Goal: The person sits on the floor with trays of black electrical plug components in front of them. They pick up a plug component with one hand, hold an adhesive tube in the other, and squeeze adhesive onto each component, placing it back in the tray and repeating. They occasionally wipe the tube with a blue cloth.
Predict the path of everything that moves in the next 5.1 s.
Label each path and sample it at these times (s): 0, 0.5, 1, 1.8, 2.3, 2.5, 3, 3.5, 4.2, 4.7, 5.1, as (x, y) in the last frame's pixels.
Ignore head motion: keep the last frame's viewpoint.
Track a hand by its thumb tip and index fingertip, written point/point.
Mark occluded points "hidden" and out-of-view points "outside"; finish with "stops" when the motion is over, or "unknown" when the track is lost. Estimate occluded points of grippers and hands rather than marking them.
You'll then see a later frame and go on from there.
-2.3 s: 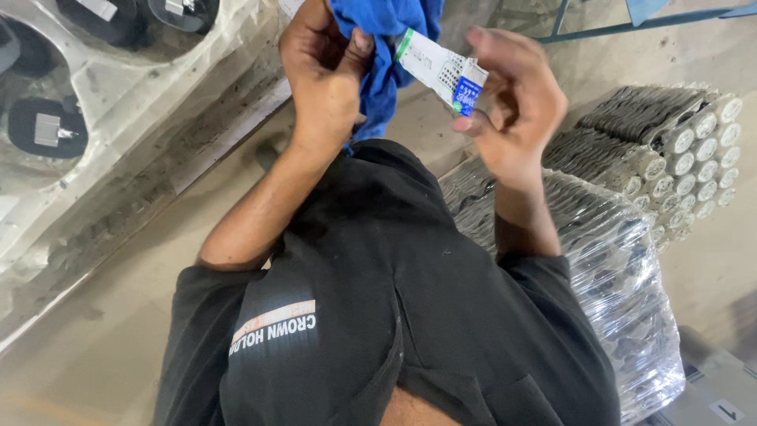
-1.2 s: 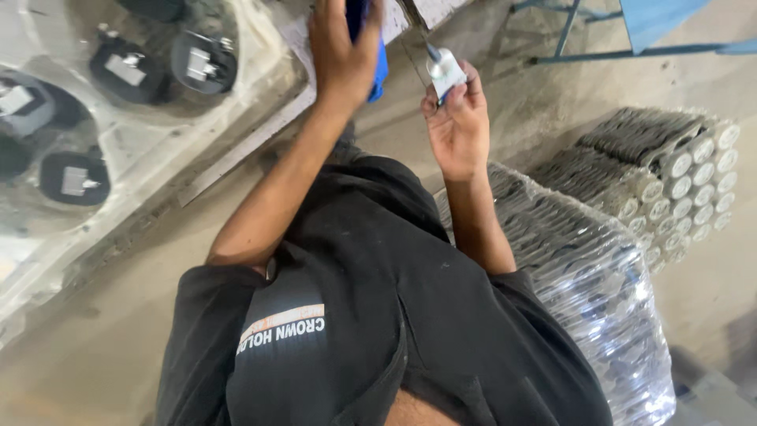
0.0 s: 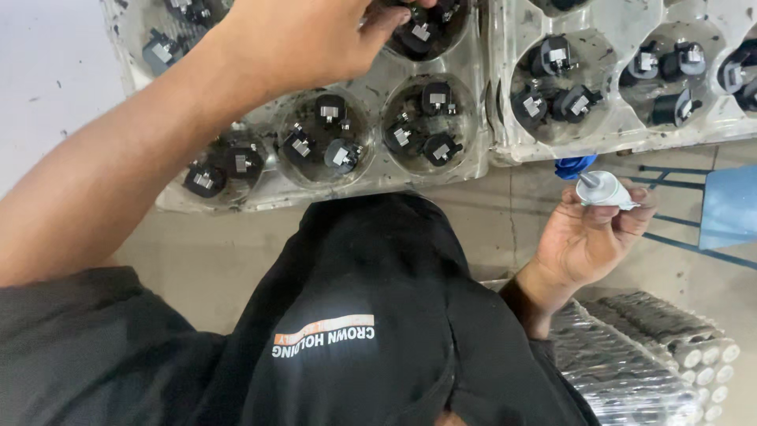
white adhesive tube: (604, 191) (597, 189) (608, 183) (470, 197) (452, 195) (452, 195) (440, 196) (440, 192) (441, 180) (628, 169) (687, 152)
black plug component: hidden hidden hidden (373, 152) (359, 150) (354, 146) (346, 146) (363, 169) (359, 159) (441, 29) (451, 8)
black plug component: (419, 33) (419, 33) (419, 33) (419, 33) (419, 33) (419, 33) (419, 33) (419, 33) (419, 33) (434, 29) (449, 25)
right hand: (610, 209)/(636, 200) (608, 208)/(627, 199) (609, 205)/(632, 190) (484, 207)/(524, 215) (470, 202)/(500, 216) (472, 201)/(500, 218) (460, 205)/(490, 222) (460, 196)/(496, 218) (468, 184)/(501, 199) (646, 195)/(686, 206) (710, 185)/(743, 191)

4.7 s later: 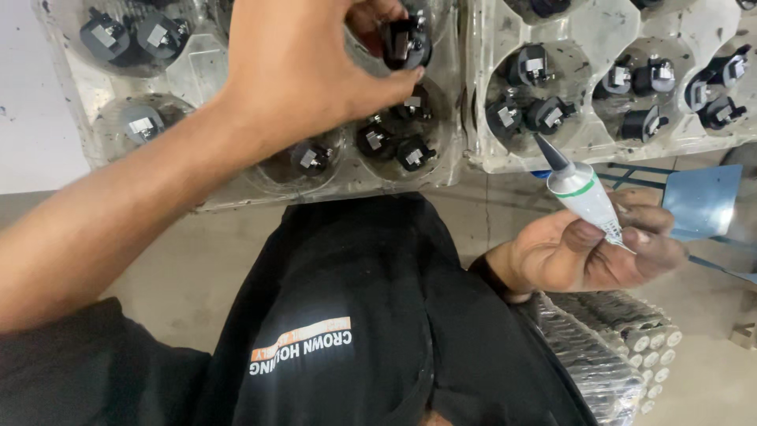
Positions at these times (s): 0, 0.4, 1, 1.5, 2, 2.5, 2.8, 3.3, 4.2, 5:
white adhesive tube: (582, 196) (637, 182) (625, 169) (490, 171) (469, 175) (474, 177) (474, 175) (491, 175) (545, 174) (635, 131)
black plug component: (406, 43) (420, 17) outside stops
black plug component: (401, 35) (412, 37) (429, 40) (376, 134) (376, 137) (380, 134) (380, 130) (407, 155) (393, 108) (410, 25)
right hand: (596, 225)/(633, 235) (655, 217)/(684, 222) (640, 186)/(675, 171) (506, 183)/(555, 190) (481, 183)/(526, 199) (490, 182)/(533, 201) (494, 184)/(532, 201) (512, 182)/(558, 197) (565, 194)/(612, 207) (662, 152)/(702, 156)

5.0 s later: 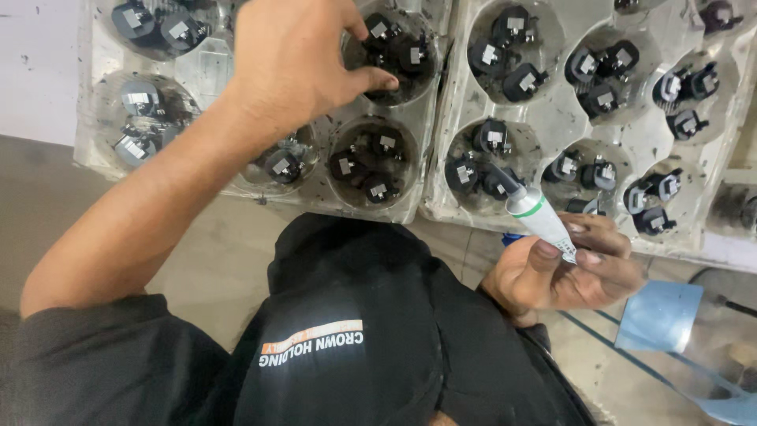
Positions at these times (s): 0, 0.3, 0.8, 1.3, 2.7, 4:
white adhesive tube: (537, 219) (529, 196) (337, 176) (232, 136) (141, 131) (158, 133)
black plug component: hidden hidden hidden outside (22, 49) (60, 83)
right hand: (551, 242)/(592, 256) (545, 210)/(594, 214) (337, 185)/(381, 195) (226, 149)/(272, 172) (139, 157)/(165, 169) (161, 143)/(175, 172)

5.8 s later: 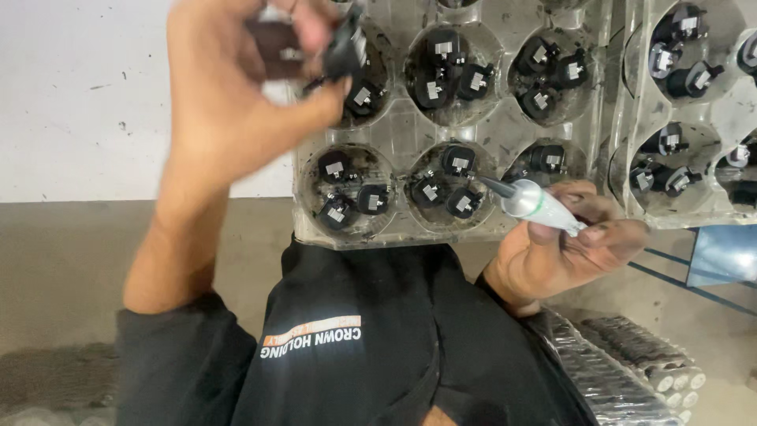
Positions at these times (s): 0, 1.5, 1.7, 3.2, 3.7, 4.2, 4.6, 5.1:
white adhesive tube: (538, 206) (441, 222) (469, 224) (577, 220) (588, 218) (589, 230) (491, 230) (446, 231)
black plug component: hidden (363, 171) (372, 187) hidden hidden hidden hidden hidden
black plug component: hidden hidden hidden hidden hidden hidden (376, 183) (358, 186)
right hand: (543, 220)/(590, 236) (444, 239)/(483, 252) (467, 232)/(512, 255) (590, 243)/(628, 265) (598, 237)/(635, 262) (599, 243)/(643, 252) (494, 235)/(545, 255) (446, 252)/(483, 264)

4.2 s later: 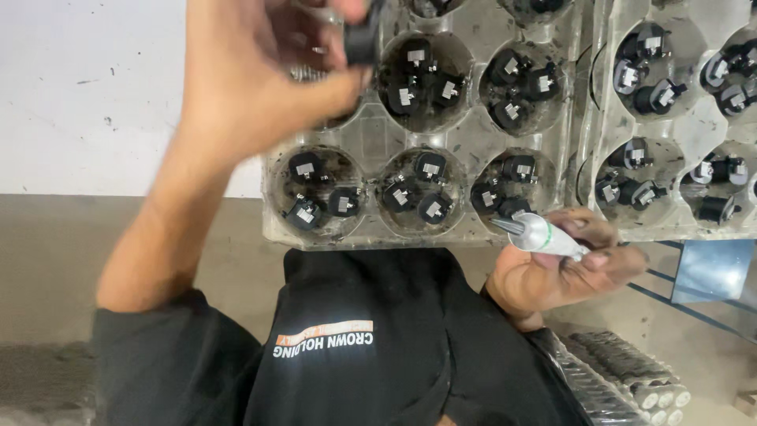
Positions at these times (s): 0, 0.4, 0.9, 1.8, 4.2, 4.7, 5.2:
white adhesive tube: (543, 237) (447, 233) (404, 233) (393, 236) (471, 216) (473, 209) (465, 208)
black plug component: hidden (330, 182) (315, 185) (313, 180) hidden hidden hidden
right hand: (549, 249)/(594, 260) (449, 238)/(496, 259) (405, 254)/(435, 266) (405, 247)/(438, 264) (478, 234)/(517, 258) (482, 227)/(523, 248) (465, 216)/(521, 232)

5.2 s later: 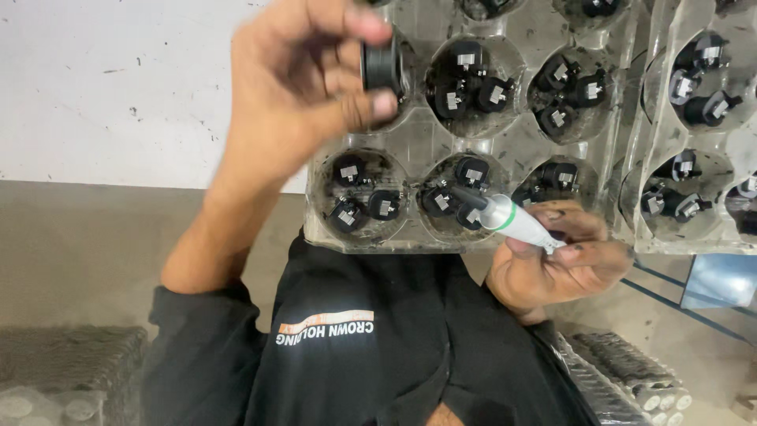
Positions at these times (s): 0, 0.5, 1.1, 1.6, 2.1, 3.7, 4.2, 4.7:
white adhesive tube: (515, 221) (461, 230) (456, 240) (454, 243) (466, 244) (486, 225) (492, 211) (520, 199)
black plug component: (382, 66) (376, 183) (375, 188) (372, 183) (395, 209) hidden hidden hidden
left hand: (396, 116)/(373, 53) (380, 186)/(369, 152) (380, 204)/(375, 156) (378, 204)/(373, 146) (387, 232)/(396, 176) unknown
right hand: (516, 230)/(572, 248) (464, 252)/(506, 262) (462, 250)/(492, 274) (461, 265)/(494, 277) (473, 255)/(514, 279) (491, 243)/(534, 262) (496, 231)/(539, 247) (525, 219)/(572, 240)

